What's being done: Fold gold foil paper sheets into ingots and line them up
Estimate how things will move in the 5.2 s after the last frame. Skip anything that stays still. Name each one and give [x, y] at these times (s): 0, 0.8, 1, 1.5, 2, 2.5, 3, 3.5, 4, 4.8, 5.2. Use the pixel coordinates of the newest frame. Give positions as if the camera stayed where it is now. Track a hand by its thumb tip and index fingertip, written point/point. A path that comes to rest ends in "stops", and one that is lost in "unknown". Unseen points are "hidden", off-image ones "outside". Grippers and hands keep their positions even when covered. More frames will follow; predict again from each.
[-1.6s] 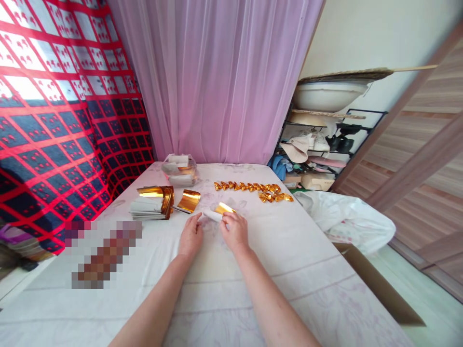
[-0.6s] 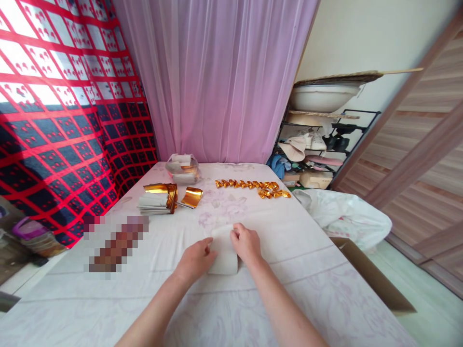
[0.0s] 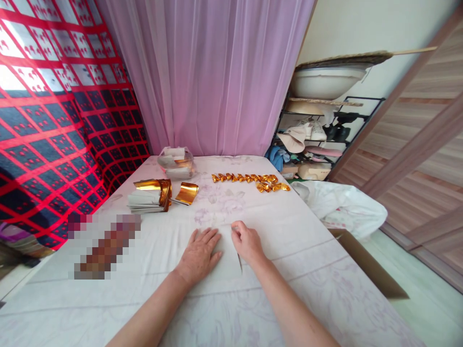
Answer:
gold foil paper sheet: [225, 253] [223, 252] [220, 253] [219, 244] [219, 246] [220, 245] [221, 246] [224, 246] [215, 245] [213, 247] [213, 249]
left hand: [219, 252]/[222, 236] [216, 252]/[223, 242] [210, 254]/[219, 248] [204, 252]/[214, 232] [227, 279]/[227, 252] [228, 282]/[228, 249] [227, 279]/[228, 250] [220, 264]/[222, 242] [205, 241]/[203, 236] [203, 239]/[203, 243] [203, 238]/[203, 244]
right hand: [234, 231]/[230, 226] [240, 260]/[229, 260] [233, 258]/[228, 260] [231, 244]/[235, 252] [231, 242]/[233, 250] [231, 243]/[228, 232] [229, 240]/[227, 234] [227, 238]/[226, 238] [223, 239]/[219, 234] [224, 239]/[224, 242] [224, 239]/[223, 243]

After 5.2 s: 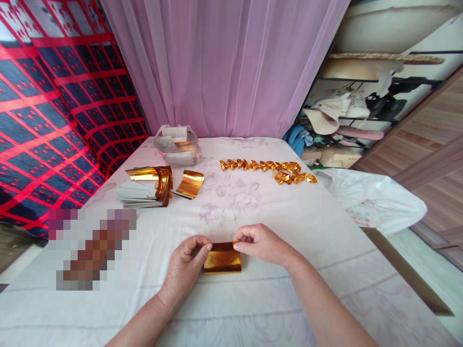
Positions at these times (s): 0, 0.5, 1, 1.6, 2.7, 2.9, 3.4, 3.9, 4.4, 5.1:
left hand: [210, 244]/[210, 249] [209, 244]/[210, 247] [211, 244]/[209, 249] [210, 243]/[209, 246] [210, 244]/[210, 246] [210, 244]/[210, 246] [210, 244]/[209, 246] [210, 244]/[213, 245] [213, 249]/[213, 246] [218, 261]/[214, 245]
right hand: [236, 246]/[235, 249] [240, 243]/[236, 249] [239, 242]/[237, 247] [240, 240]/[239, 248] [240, 241]/[240, 247] [239, 240]/[240, 245] [239, 240]/[240, 245] [239, 240]/[233, 245] [234, 249]/[231, 247] [233, 261]/[231, 250]

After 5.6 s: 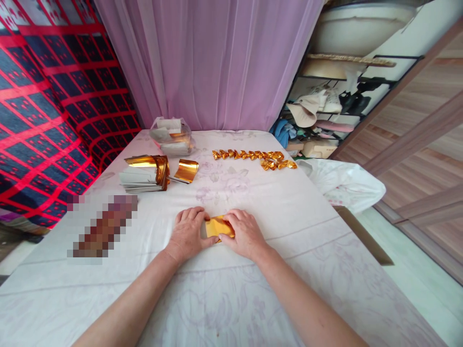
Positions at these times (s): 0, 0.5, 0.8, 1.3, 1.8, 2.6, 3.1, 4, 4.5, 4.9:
left hand: [215, 237]/[209, 220] [214, 239]/[209, 220] [213, 238]/[209, 220] [213, 238]/[209, 220] [213, 234]/[209, 221] [209, 256]/[219, 244] [204, 256]/[212, 242] [211, 239]/[212, 240] stops
right hand: [222, 234]/[223, 222] [226, 238]/[223, 222] [235, 237]/[227, 224] [238, 233]/[226, 223] [220, 243]/[218, 224] [224, 241]/[218, 223] [224, 241]/[218, 224] [230, 254]/[223, 244] [223, 242]/[218, 228] [223, 241]/[220, 224]

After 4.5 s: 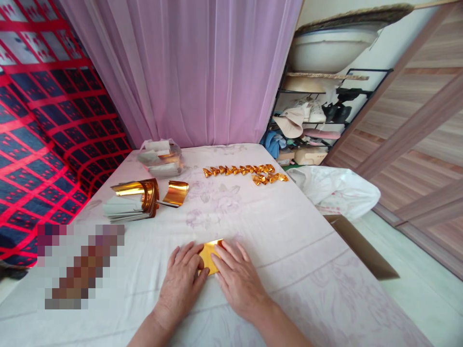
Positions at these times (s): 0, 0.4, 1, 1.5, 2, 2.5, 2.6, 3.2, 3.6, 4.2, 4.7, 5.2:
left hand: [203, 268]/[202, 271] [203, 268]/[201, 271] [202, 267]/[201, 270] [202, 268]/[201, 271] [203, 270]/[201, 272] [203, 270]/[202, 272] [203, 270]/[202, 272] [203, 272]/[202, 273] [207, 273]/[203, 272] [204, 273]/[204, 272] [197, 275]/[204, 274] [202, 277]/[203, 272]
right hand: [215, 274]/[210, 257] [216, 271]/[212, 251] [216, 271]/[215, 249] [217, 271]/[215, 250] [220, 271]/[216, 251] [220, 266]/[218, 257] [219, 267]/[217, 256] [225, 269]/[219, 257] [233, 270]/[221, 256] [233, 269]/[221, 256] [236, 269]/[222, 257] [233, 271]/[222, 258]

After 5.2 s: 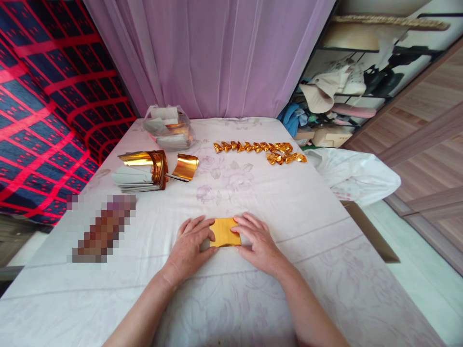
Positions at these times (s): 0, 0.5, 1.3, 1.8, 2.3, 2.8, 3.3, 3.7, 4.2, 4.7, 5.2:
left hand: [211, 247]/[212, 243] [213, 248]/[216, 240] [214, 241]/[216, 240] [212, 238]/[212, 241] [211, 235]/[211, 238] [211, 233]/[210, 234] [223, 253]/[234, 242] [225, 254]/[230, 241] stops
right hand: [241, 244]/[231, 232] [236, 246]/[229, 238] [238, 240]/[234, 240] [238, 234]/[236, 237] [237, 232]/[237, 235] stops

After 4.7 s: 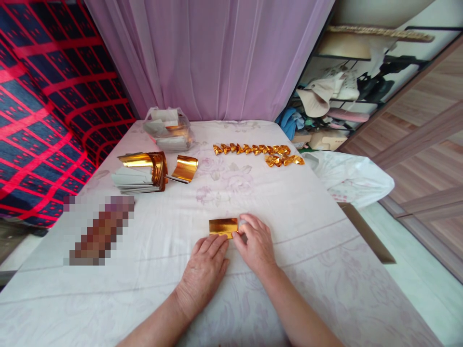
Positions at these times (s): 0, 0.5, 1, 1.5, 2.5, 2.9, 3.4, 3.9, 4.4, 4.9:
left hand: [226, 257]/[229, 242] [225, 257]/[229, 242] [224, 256]/[230, 242] [224, 256]/[230, 241] [223, 255]/[231, 241] [222, 255]/[231, 240] [221, 258]/[225, 242] [215, 262]/[218, 242] [215, 261]/[215, 242] [209, 254]/[213, 242]
right hand: [237, 231]/[238, 235] [236, 231]/[238, 236] [237, 231]/[238, 232] [236, 232]/[236, 233] [247, 229]/[239, 228] [236, 231]/[233, 236] stops

